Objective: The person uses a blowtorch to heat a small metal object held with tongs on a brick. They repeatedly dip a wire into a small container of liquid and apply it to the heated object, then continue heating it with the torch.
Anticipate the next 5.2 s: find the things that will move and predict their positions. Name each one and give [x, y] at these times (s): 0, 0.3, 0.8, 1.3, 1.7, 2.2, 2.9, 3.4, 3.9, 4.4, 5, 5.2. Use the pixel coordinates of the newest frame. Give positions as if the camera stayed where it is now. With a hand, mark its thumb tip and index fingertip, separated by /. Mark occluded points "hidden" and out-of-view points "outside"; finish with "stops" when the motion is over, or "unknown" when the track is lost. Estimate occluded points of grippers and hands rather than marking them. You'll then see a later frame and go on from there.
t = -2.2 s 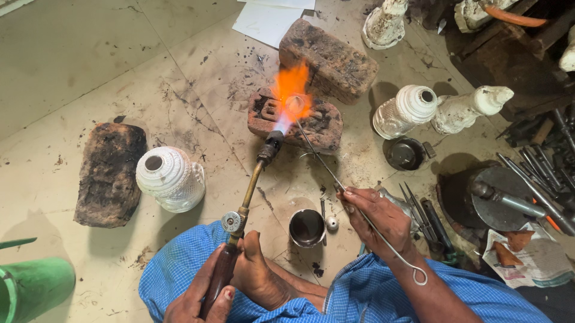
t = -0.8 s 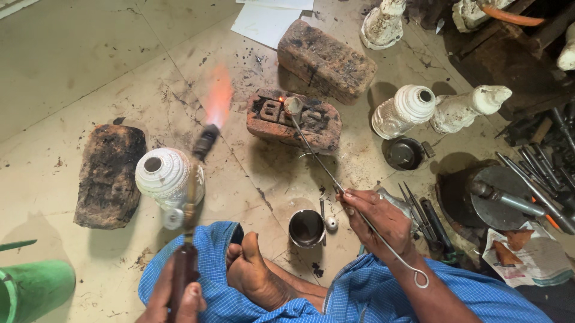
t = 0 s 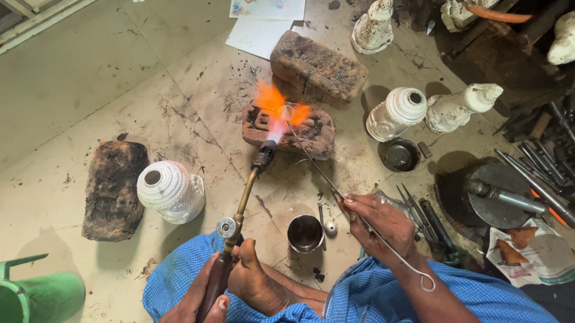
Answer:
brass blowtorch with wooden handle: [240, 214] [241, 213] [239, 214] [238, 213] [238, 213] [238, 214] [264, 224] [253, 216] stops
left hand: [222, 292]/[212, 251] [225, 292]/[214, 251] [224, 292]/[213, 251] [225, 292]/[212, 251] [223, 292]/[212, 252] [223, 292]/[212, 251] [241, 302]/[233, 261] [233, 296]/[224, 252] stops

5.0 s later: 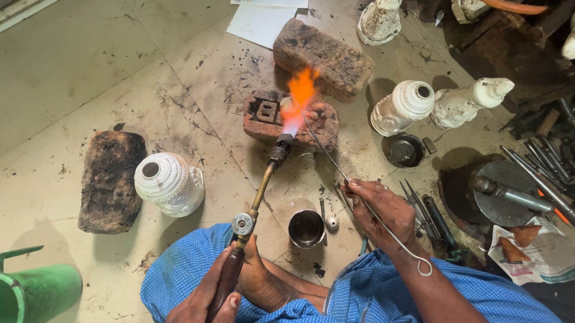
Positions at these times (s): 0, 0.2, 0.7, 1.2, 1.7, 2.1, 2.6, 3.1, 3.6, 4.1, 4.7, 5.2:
brass blowtorch with wooden handle: [254, 209] [254, 209] [253, 209] [252, 211] [248, 213] [149, 209] [210, 211] [172, 207] [227, 211] [238, 210] [213, 209] [198, 200]
long metal wire with looped end: [361, 198] [361, 198] [360, 194] [360, 193] [364, 194] [384, 189] [364, 199] [354, 203] [368, 204] [384, 216] [386, 241] [393, 239]
left hand: [234, 292]/[224, 246] [233, 292]/[224, 246] [234, 293]/[224, 248] [233, 293]/[222, 249] [225, 295]/[213, 253] [164, 279]/[154, 250] [204, 280]/[190, 243] [184, 286]/[172, 253] [217, 293]/[207, 250] [215, 291]/[212, 253] [198, 285]/[197, 245] [193, 279]/[191, 236]
right hand: [353, 199]/[352, 186] [353, 198]/[352, 184] [354, 196]/[352, 183] [353, 195]/[351, 181] [356, 192]/[354, 178] [385, 199]/[383, 184] [370, 216]/[364, 200] [356, 214]/[352, 198] [375, 221]/[371, 206] [394, 232]/[391, 220] [402, 263]/[395, 250] [405, 260]/[399, 246]

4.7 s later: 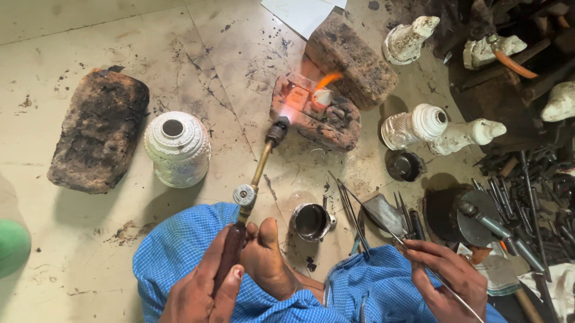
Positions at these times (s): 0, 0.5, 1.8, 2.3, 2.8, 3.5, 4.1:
brass blowtorch with wooden handle: [254, 186] [243, 173] [239, 153] [243, 170] [309, 201] [330, 197] [337, 187]
long metal wire with looped end: [402, 244] [407, 243] [393, 252] [392, 256] [400, 255] [493, 222] [469, 226]
left hand: [232, 263]/[227, 221] [230, 256]/[226, 210] [206, 227]/[214, 198] [216, 254]/[213, 213] [286, 280]/[278, 237] [308, 278]/[305, 230] [326, 260]/[313, 214]
right hand: [415, 265]/[410, 253] [416, 263]/[413, 250] [403, 274]/[399, 258] [399, 273]/[396, 258] [406, 274]/[406, 258] [499, 237]/[501, 223] [474, 238]/[476, 224]

